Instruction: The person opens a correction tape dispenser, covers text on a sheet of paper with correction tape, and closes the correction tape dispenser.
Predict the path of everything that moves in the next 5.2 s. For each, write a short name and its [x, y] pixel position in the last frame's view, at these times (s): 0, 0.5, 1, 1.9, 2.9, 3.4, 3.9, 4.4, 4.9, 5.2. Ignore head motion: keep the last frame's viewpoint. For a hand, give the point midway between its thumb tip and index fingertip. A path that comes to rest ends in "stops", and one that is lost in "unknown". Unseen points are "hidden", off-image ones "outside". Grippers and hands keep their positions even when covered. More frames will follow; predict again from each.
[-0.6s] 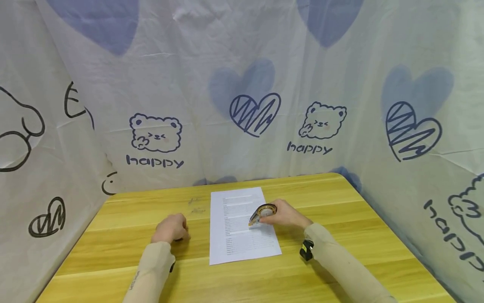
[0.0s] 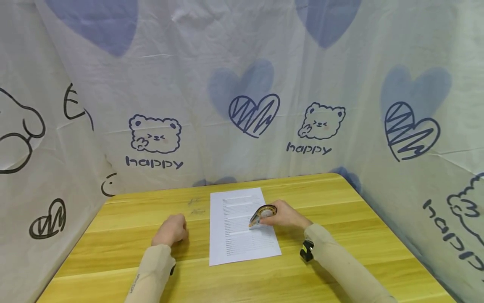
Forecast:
correction tape dispenser: [262, 213] [263, 211] [260, 211] [254, 210] [250, 210] [248, 212] [234, 215] [229, 212] [215, 211] [203, 216]
small dark dispenser cap: hidden [190, 218] [203, 213] [226, 217] [229, 215] [229, 214] [226, 202] [229, 196] [218, 195] [208, 201]
left hand: [185, 230] [199, 219] [211, 211] [234, 215] [238, 214] [237, 213] [231, 202] [231, 197] [218, 194] [209, 198]
right hand: [259, 217] [258, 215] [255, 215] [248, 211] [244, 211] [242, 212] [237, 215] [231, 216] [239, 212] [248, 209]

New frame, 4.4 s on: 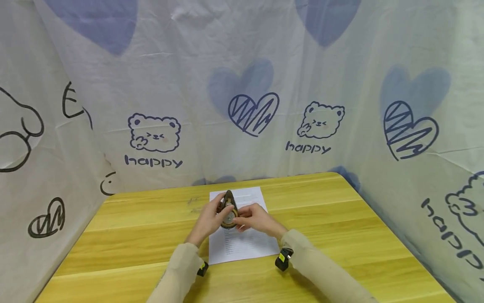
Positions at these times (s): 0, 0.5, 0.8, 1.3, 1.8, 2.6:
correction tape dispenser: [228, 211] [214, 210] [203, 215] [174, 223] [150, 233] hidden
small dark dispenser cap: [228, 195] [217, 194] [207, 200] [178, 210] [153, 221] hidden
left hand: [231, 196] [218, 193] [208, 197] [187, 207] [164, 217] unknown
right hand: [231, 215] [238, 211] [247, 208] [262, 205] [271, 202] [273, 203]

